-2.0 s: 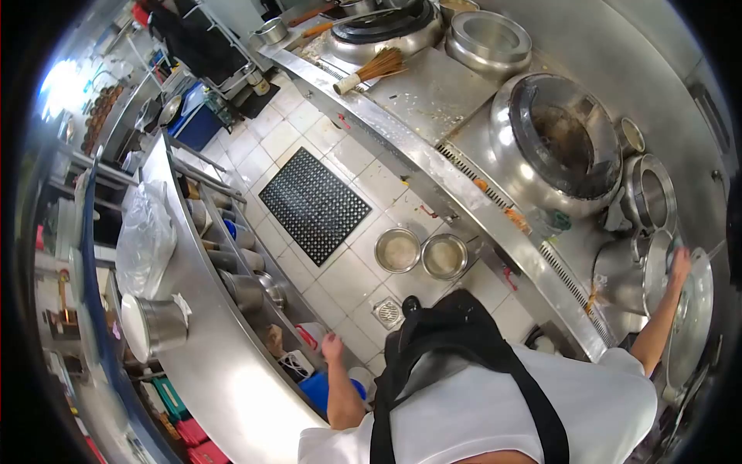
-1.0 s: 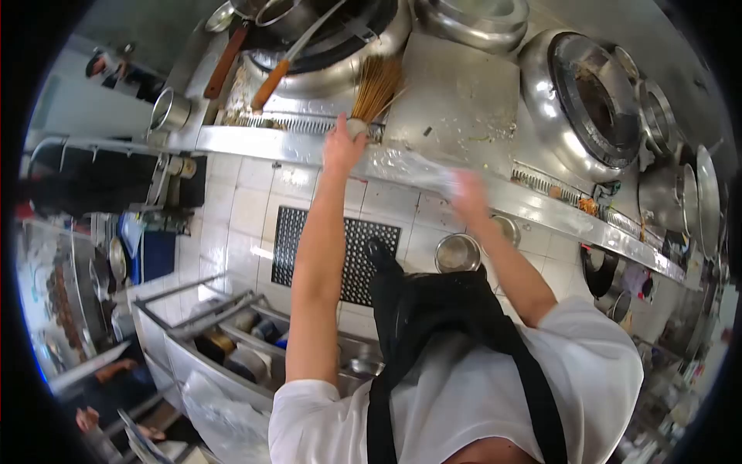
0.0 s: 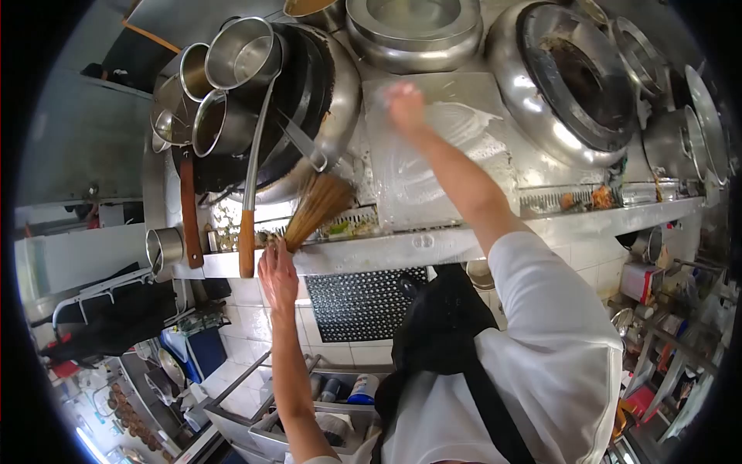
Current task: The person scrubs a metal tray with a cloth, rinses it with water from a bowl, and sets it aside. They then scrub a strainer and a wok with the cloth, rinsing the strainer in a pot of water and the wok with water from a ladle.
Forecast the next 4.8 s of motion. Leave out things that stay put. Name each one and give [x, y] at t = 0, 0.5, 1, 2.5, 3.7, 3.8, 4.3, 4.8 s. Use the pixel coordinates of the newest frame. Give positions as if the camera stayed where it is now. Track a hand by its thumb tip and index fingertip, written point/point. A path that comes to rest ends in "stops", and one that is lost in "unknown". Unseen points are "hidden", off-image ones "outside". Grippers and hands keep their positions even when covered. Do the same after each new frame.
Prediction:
square metal tray: [438, 148] [438, 144] [443, 151] [574, 217] [655, 220] [656, 218] [655, 226] [657, 227]
light blue cloth: [391, 95] [454, 132] [475, 197] [656, 208] [700, 171] [703, 180] [693, 215] [670, 225]
dark scouring pad: hidden hidden hidden [690, 181] [690, 181] [694, 186] [676, 227] [653, 209]
left hand: [289, 259]/[283, 239] [392, 192]/[384, 196] [396, 205]/[386, 215] [524, 316]/[500, 300] [652, 270]/[644, 261] [656, 264]/[647, 257] [652, 267]/[640, 257] [652, 252]/[638, 252]
right hand: [380, 120]/[378, 115] [452, 128]/[456, 124] [490, 202]/[491, 193] [651, 220]/[655, 209] [701, 177]/[702, 168] [705, 187]/[705, 178] [695, 213]/[693, 212] [669, 228]/[673, 214]

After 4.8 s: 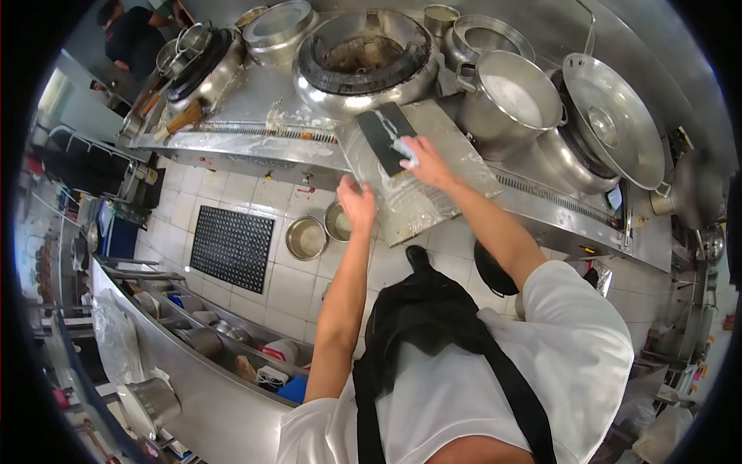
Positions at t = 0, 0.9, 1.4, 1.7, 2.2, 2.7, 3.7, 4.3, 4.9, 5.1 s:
square metal tray: [417, 174] [419, 170] [419, 170] [419, 170] [414, 167] [407, 173] [407, 178] [394, 178] [395, 176] [389, 171]
light blue cloth: [405, 148] [519, 69] [386, 149] [405, 151] [356, 158] [387, 141] [361, 173] [343, 144] [396, 174] [384, 135]
dark scouring pad: [387, 137] [395, 135] [400, 143] [402, 147] [356, 147] [390, 138] [371, 160] [350, 132] [403, 161] [396, 129]
left hand: [372, 181]/[350, 177] [373, 140]/[383, 129] [391, 158]/[379, 154] [366, 181]/[347, 171] [365, 192]/[373, 203] [360, 205]/[361, 209] [355, 210]/[359, 210] [343, 213]/[347, 214] [346, 208]/[349, 211] [342, 202]/[346, 205]
right hand: [407, 155]/[408, 133] [517, 76]/[513, 61] [395, 170]/[385, 142] [417, 168]/[400, 147] [366, 154]/[378, 144] [385, 149]/[396, 142] [360, 175]/[367, 168] [340, 163]/[345, 147] [389, 181]/[387, 161] [381, 147]/[390, 135]

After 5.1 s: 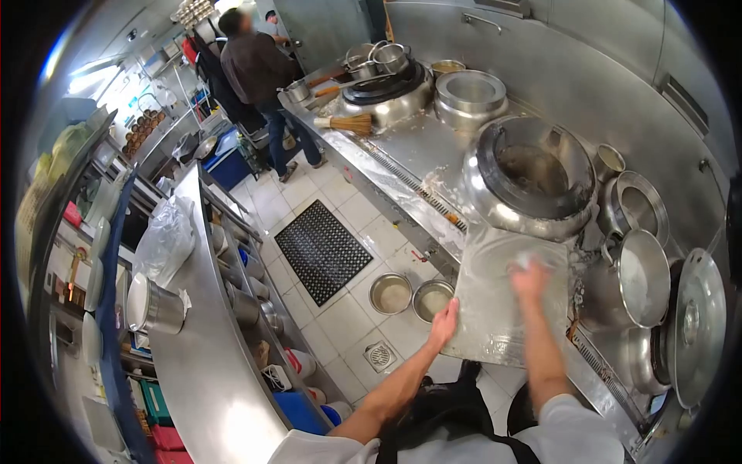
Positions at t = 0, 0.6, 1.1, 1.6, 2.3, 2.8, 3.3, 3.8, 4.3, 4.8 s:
square metal tray: [508, 297] [509, 296] [502, 300] [506, 291] [510, 301] [504, 299] [507, 293] [494, 292] [475, 283] [482, 282]
light blue cloth: [523, 262] [452, 269] [515, 316] [521, 299] [500, 269] [522, 243] [459, 278] [433, 306] [476, 249] [452, 244]
dark scouring pad: [533, 260] [460, 260] [497, 276] [533, 291] hidden hidden [474, 273] [446, 300] hidden hidden
left hand: [455, 301]/[454, 303] [450, 300]/[451, 300] [447, 300]/[447, 303] [443, 292]/[447, 299] [452, 292]/[459, 296] [452, 291]/[462, 296] [446, 286]/[452, 298] [430, 283]/[439, 296] [418, 278]/[427, 288] [420, 276]/[430, 284]
right hand: [514, 272]/[527, 264] [453, 278]/[463, 260] [501, 324]/[514, 308] [507, 306]/[522, 288] [493, 272]/[509, 266] [501, 248]/[512, 248] [462, 281]/[477, 269] [431, 311]/[447, 294] [462, 257]/[475, 240] [449, 249]/[463, 237]

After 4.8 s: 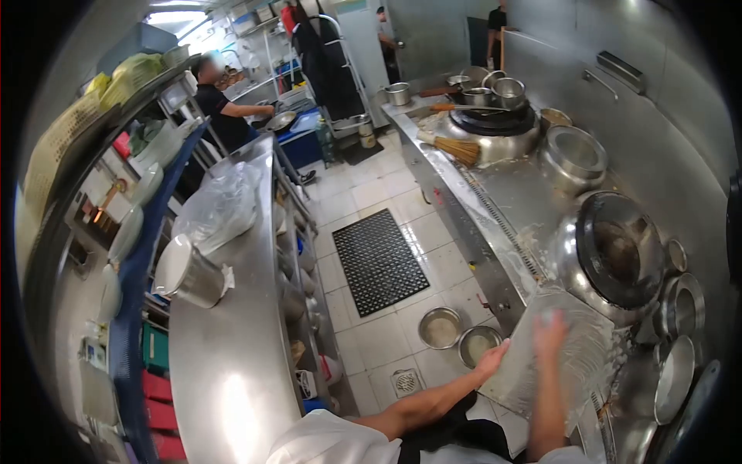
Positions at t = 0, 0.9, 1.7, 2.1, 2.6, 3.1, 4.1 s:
square metal tray: [554, 357] [535, 349] [524, 329] [536, 312] [522, 288] [505, 265] [479, 202]
light blue cloth: [545, 317] [499, 355] [701, 373] [676, 348] [625, 309] [536, 280] [480, 180]
dark scouring pad: hidden [515, 348] hidden [658, 395] [617, 344] [545, 275] [487, 177]
left hand: [507, 339]/[508, 345] [486, 332]/[487, 343] [469, 331]/[466, 330] [482, 320]/[483, 325] [469, 287]/[474, 295] [470, 276]/[463, 280] [444, 189]/[447, 198]
right hand: [541, 321]/[555, 312] [524, 353]/[543, 343] [694, 374]/[698, 370] [657, 406]/[664, 395] [615, 319]/[628, 306] [524, 284]/[537, 278] [470, 182]/[481, 181]

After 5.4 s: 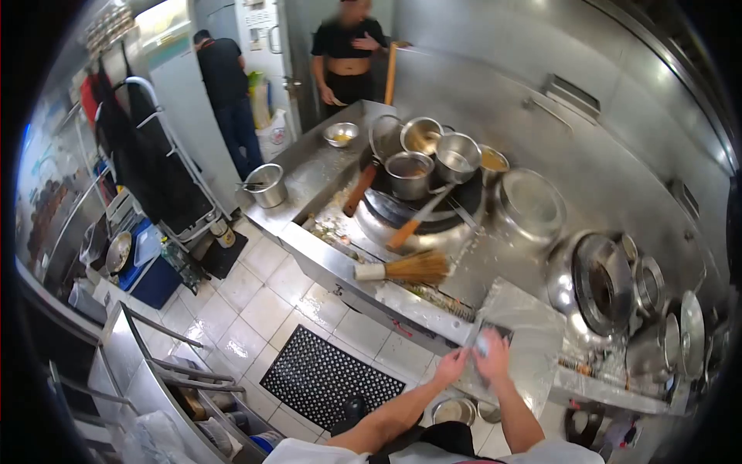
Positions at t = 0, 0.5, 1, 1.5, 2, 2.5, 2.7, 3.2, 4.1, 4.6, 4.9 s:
square metal tray: [514, 346] [513, 347] [512, 345] [521, 346] [518, 347] [512, 350] [506, 348] [511, 334] [514, 322] [500, 320] [508, 320]
light blue cloth: [482, 345] [517, 313] [551, 312] [531, 304] [503, 277] [489, 311] [508, 338] [530, 361] [486, 322] [540, 274] [487, 261]
dark scouring pad: [495, 335] [524, 309] [561, 316] [546, 305] [517, 278] [505, 303] [520, 330] [541, 363] [499, 312] [549, 275] [503, 258]
left hand: [468, 352]/[465, 354] [465, 349]/[460, 349] [473, 343]/[470, 350] [477, 343]/[472, 350] [472, 344]/[463, 351] [458, 349]/[462, 355] [455, 349]/[461, 352] [465, 341]/[473, 347] [473, 329]/[474, 337] [458, 331]/[458, 341] [459, 329]/[459, 342]
right hand: [489, 347]/[500, 331] [507, 319]/[516, 307] [531, 319]/[543, 311] [532, 311]/[542, 305] [493, 291]/[500, 279] [484, 324]/[494, 308] [494, 349]/[503, 333] [518, 363]/[532, 361] [486, 327]/[500, 310] [523, 278]/[530, 275] [475, 276]/[478, 266]

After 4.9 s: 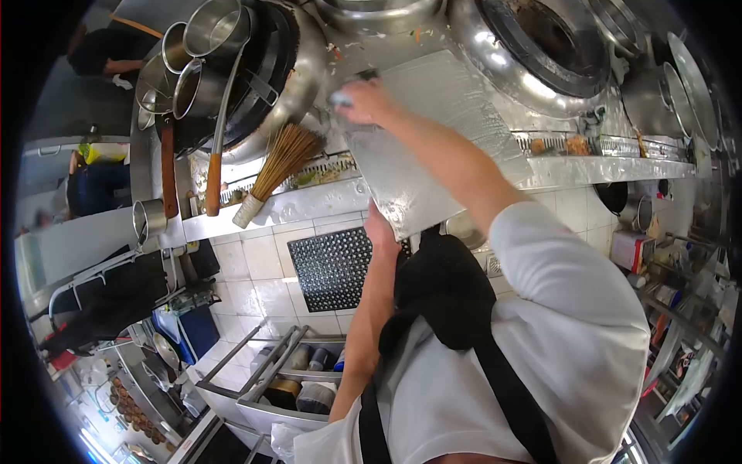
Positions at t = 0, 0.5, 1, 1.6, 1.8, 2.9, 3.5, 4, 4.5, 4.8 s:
square metal tray: [429, 142] [431, 154] [431, 151] [538, 101] [571, 99] [470, 170] [464, 165] [495, 161] [533, 167] [515, 171]
light blue cloth: [341, 100] [406, 192] [459, 212] [667, 101] [656, 101] [475, 121] [466, 104] [433, 177] [690, 118] [683, 155]
dark scouring pad: [361, 79] [432, 173] [478, 196] [671, 99] [660, 98] [485, 109] [473, 95] [592, 90] [688, 109] [682, 145]
left hand: [369, 200]/[387, 203] [377, 201]/[392, 191] [376, 212]/[390, 198] [555, 126]/[509, 109] [588, 147]/[554, 118] [478, 243]/[458, 228] [482, 240]/[458, 221] [518, 243]/[491, 226] [554, 251]/[544, 241] [530, 244]/[522, 235]
right hand: [338, 131]/[336, 113] [424, 188]/[435, 171] [451, 230]/[459, 204] [670, 109]/[669, 108] [664, 115]/[663, 114] [471, 155]/[468, 141] [465, 133]/[460, 120] [453, 169]/[448, 162] [683, 125]/[682, 110] [699, 125]/[706, 118]

